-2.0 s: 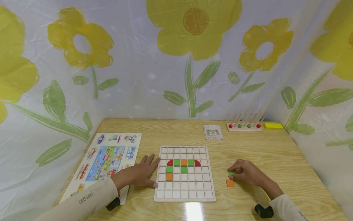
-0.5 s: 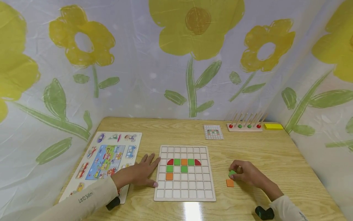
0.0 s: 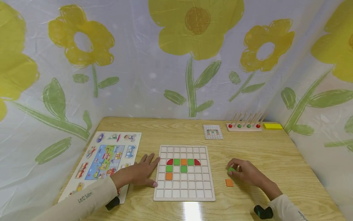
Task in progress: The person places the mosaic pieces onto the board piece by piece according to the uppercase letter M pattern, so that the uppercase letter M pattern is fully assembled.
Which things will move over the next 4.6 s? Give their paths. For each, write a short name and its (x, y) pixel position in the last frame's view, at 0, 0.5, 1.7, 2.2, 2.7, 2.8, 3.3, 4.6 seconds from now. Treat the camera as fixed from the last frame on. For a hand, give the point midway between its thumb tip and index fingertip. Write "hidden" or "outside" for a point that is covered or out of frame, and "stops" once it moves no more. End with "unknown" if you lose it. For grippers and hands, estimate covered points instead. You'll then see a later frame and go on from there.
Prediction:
green square mosaic tile: (232, 170) (227, 168) (216, 168) (211, 168) (206, 168) (205, 168) (202, 168) (198, 169)
right hand: (223, 168) (219, 167) (209, 167) (205, 166) (201, 166) (200, 166) (197, 167) (193, 168)

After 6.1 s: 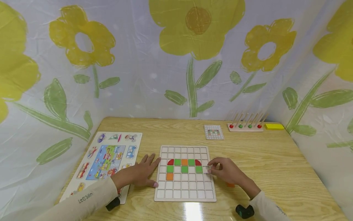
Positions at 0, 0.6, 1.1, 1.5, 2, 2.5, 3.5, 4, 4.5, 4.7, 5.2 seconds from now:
orange square mosaic tile: (231, 185) (231, 185) (230, 183) (230, 182) (231, 182) (230, 177) (222, 172) (218, 172) (212, 172) (211, 172) (206, 175)
right hand: (203, 167) (221, 174) (222, 181) (222, 181) (222, 181) (220, 176) (214, 171) (211, 170) (206, 171) (205, 171) (200, 173)

